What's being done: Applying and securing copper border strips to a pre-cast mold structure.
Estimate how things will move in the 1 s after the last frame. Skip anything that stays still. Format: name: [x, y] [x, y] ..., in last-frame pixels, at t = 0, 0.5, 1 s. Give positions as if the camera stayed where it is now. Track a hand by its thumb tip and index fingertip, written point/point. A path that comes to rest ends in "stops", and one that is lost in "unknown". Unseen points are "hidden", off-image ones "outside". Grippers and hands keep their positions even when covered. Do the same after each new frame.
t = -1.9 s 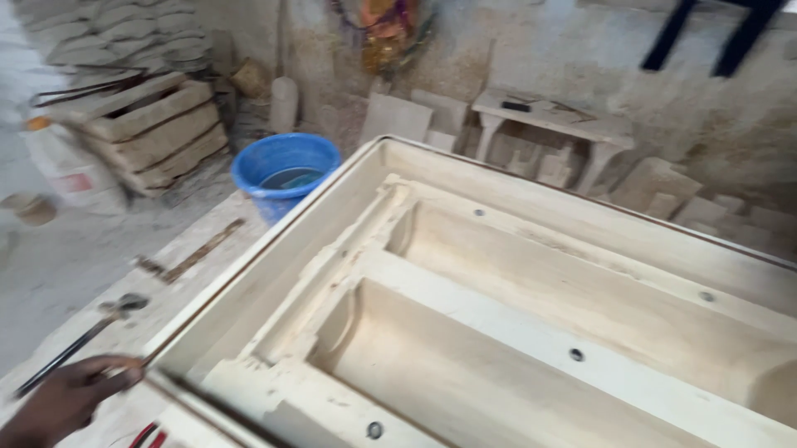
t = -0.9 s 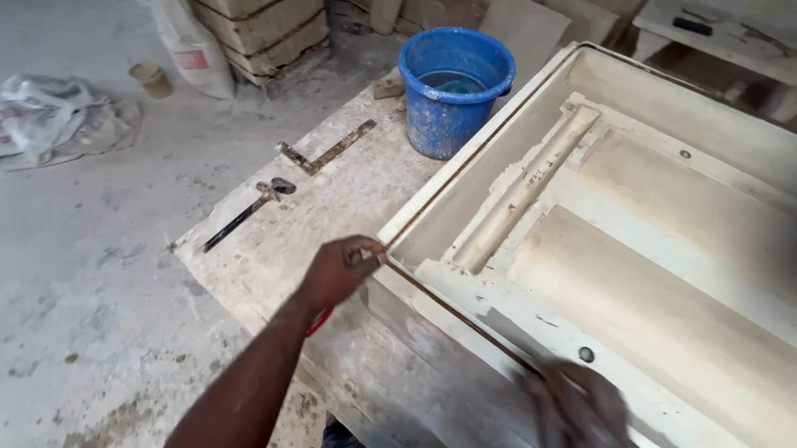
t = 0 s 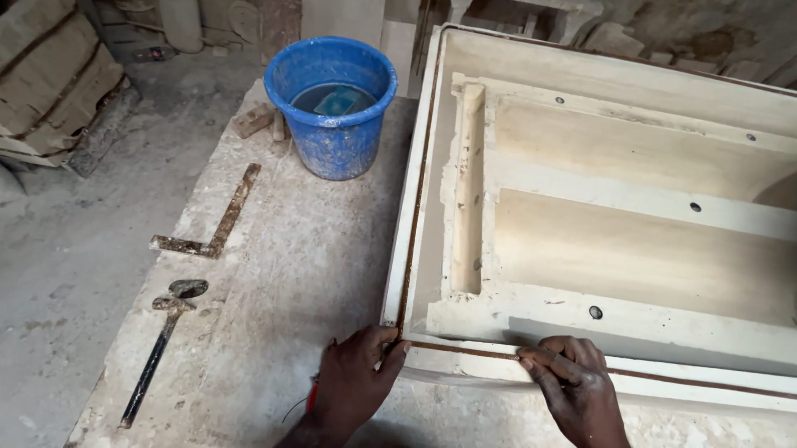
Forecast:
right hand: [529, 366]/[525, 355] [473, 362]/[475, 351] [425, 352]/[424, 341]

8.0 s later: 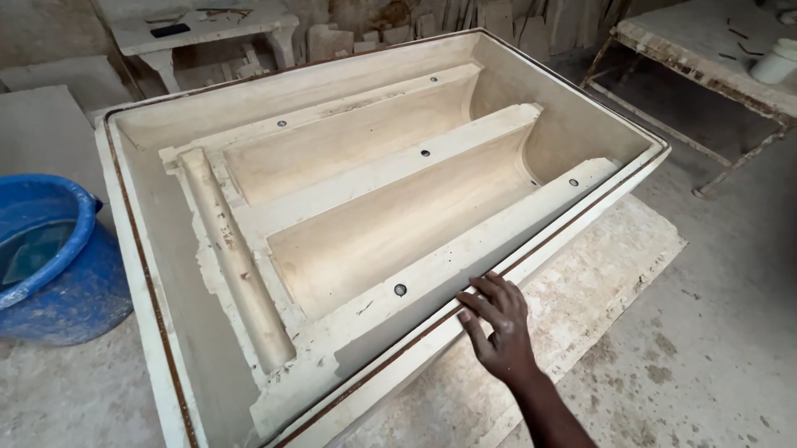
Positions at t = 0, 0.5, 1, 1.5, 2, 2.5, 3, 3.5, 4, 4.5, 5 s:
copper-brown rod bent into a rectangular border: [147, 276] [182, 309] [166, 292] [158, 296] [157, 297] [161, 300] stops
right hand: [476, 308]/[479, 293] [453, 321]/[454, 309] outside outside outside outside outside outside outside outside outside

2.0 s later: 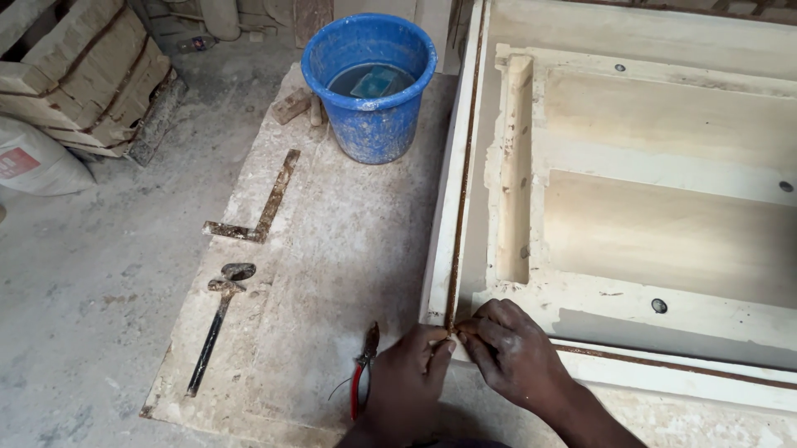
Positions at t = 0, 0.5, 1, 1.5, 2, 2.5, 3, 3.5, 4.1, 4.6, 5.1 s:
short thin tie wire: [451, 332] [440, 385] [461, 395] [461, 389] [461, 387] [450, 360] [449, 330] [453, 325] hidden hidden hidden
left hand: [449, 343]/[439, 334] [428, 397]/[446, 377] [445, 403]/[442, 393] [454, 395]/[452, 383] [449, 403]/[450, 396] [441, 385]/[441, 376] [428, 329]/[434, 318] [433, 322]/[436, 322] [440, 327]/[448, 317] [446, 331]/[448, 330] [446, 338]/[448, 329]
right hand: [468, 339]/[465, 329] [457, 394]/[453, 371] [476, 407]/[472, 400] [472, 395]/[471, 392] [472, 395]/[472, 388] [470, 369]/[461, 366] [463, 339]/[468, 329] [465, 336]/[468, 327] stops

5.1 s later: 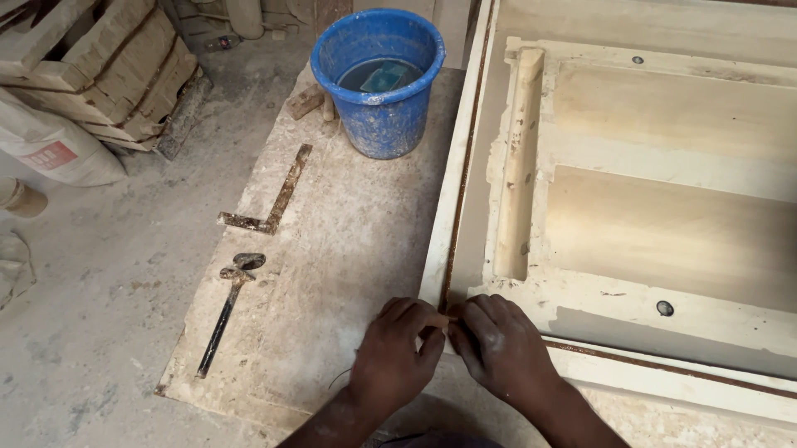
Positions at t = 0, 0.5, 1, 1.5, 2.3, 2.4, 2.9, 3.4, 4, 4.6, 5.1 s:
red-handled pliers: [363, 400] [363, 400] [363, 400] [363, 400] [363, 400] [363, 400] [363, 400] [363, 400] [363, 400] [363, 400] [358, 352]
short thin tie wire: hidden hidden hidden hidden hidden hidden hidden [445, 320] [427, 314] [421, 312] [421, 312]
left hand: [438, 332]/[440, 323] [434, 335]/[444, 320] [437, 339]/[445, 319] [444, 343]/[448, 323] [449, 334]/[444, 322] [447, 332]/[443, 325] [440, 335]/[436, 321] [439, 338]/[436, 327] [449, 363]/[445, 333] [367, 359]/[363, 329] [375, 390]/[355, 351]
right hand: [457, 331]/[460, 317] [449, 326]/[441, 304] [453, 329]/[439, 307] [454, 331]/[440, 314] [460, 333]/[439, 315] [459, 333]/[440, 318] [456, 332]/[438, 311] [452, 328]/[443, 320] [447, 321]/[443, 318] [447, 323]/[433, 304] [457, 320]/[432, 293]

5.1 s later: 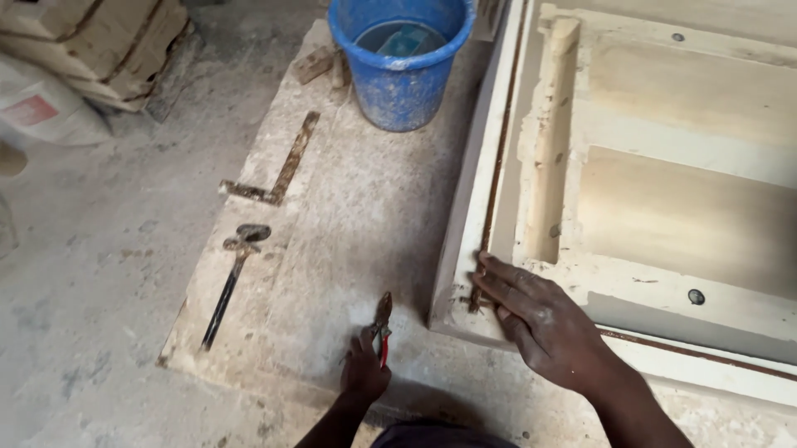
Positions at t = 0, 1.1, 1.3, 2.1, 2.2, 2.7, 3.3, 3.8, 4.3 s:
red-handled pliers: [380, 330] [548, 277] [605, 274] [703, 318] [728, 324] outside [757, 269] [682, 266] [793, 378]
copper-brown rod bent into a rectangular border: [502, 137] [531, 136] [527, 128] [531, 152] [531, 151] [532, 146] [569, 121] [535, 110] [536, 117]
left hand: [387, 366]/[368, 328] [359, 328]/[400, 275] [348, 303]/[415, 259] [397, 285]/[446, 249] [407, 293]/[451, 252] [454, 250]/[513, 246] [445, 250]/[467, 228] [444, 285]/[437, 263] [453, 285]/[449, 259]
right hand: [501, 303]/[474, 274] [488, 242]/[492, 199] [489, 245]/[491, 201] [490, 255]/[493, 211] [492, 255]/[494, 211] [478, 264]/[484, 204] [497, 257]/[509, 206] [489, 238]/[485, 201] [487, 244]/[483, 205]

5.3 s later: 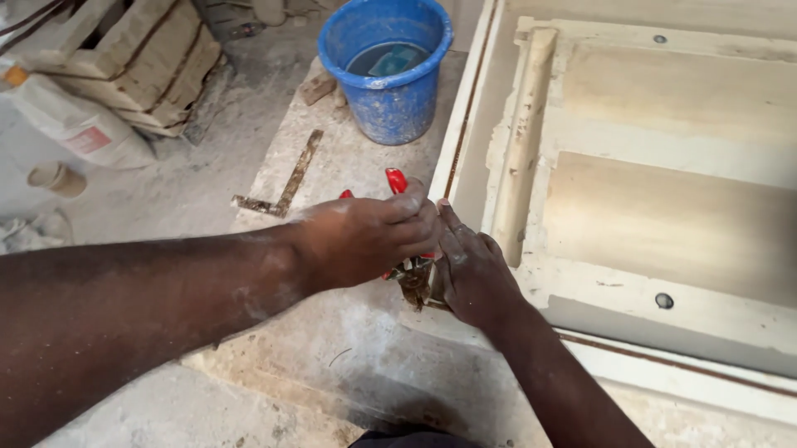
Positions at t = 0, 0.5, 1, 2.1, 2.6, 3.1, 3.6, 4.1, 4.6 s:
red-handled pliers: [401, 249] [419, 234] [412, 296] [388, 257] [410, 239] [402, 235] [409, 285] [336, 299] [351, 286]
left hand: [377, 240]/[419, 217] [396, 261]/[432, 235] [362, 293]/[361, 289] [355, 268]/[373, 235] [355, 260]/[405, 250] [402, 282]/[413, 247] [352, 288]/[353, 271] [304, 323]/[319, 348] [287, 317]/[323, 289]
right hand: [443, 257]/[441, 212] [437, 262]/[421, 214] [442, 255]/[441, 216] stops

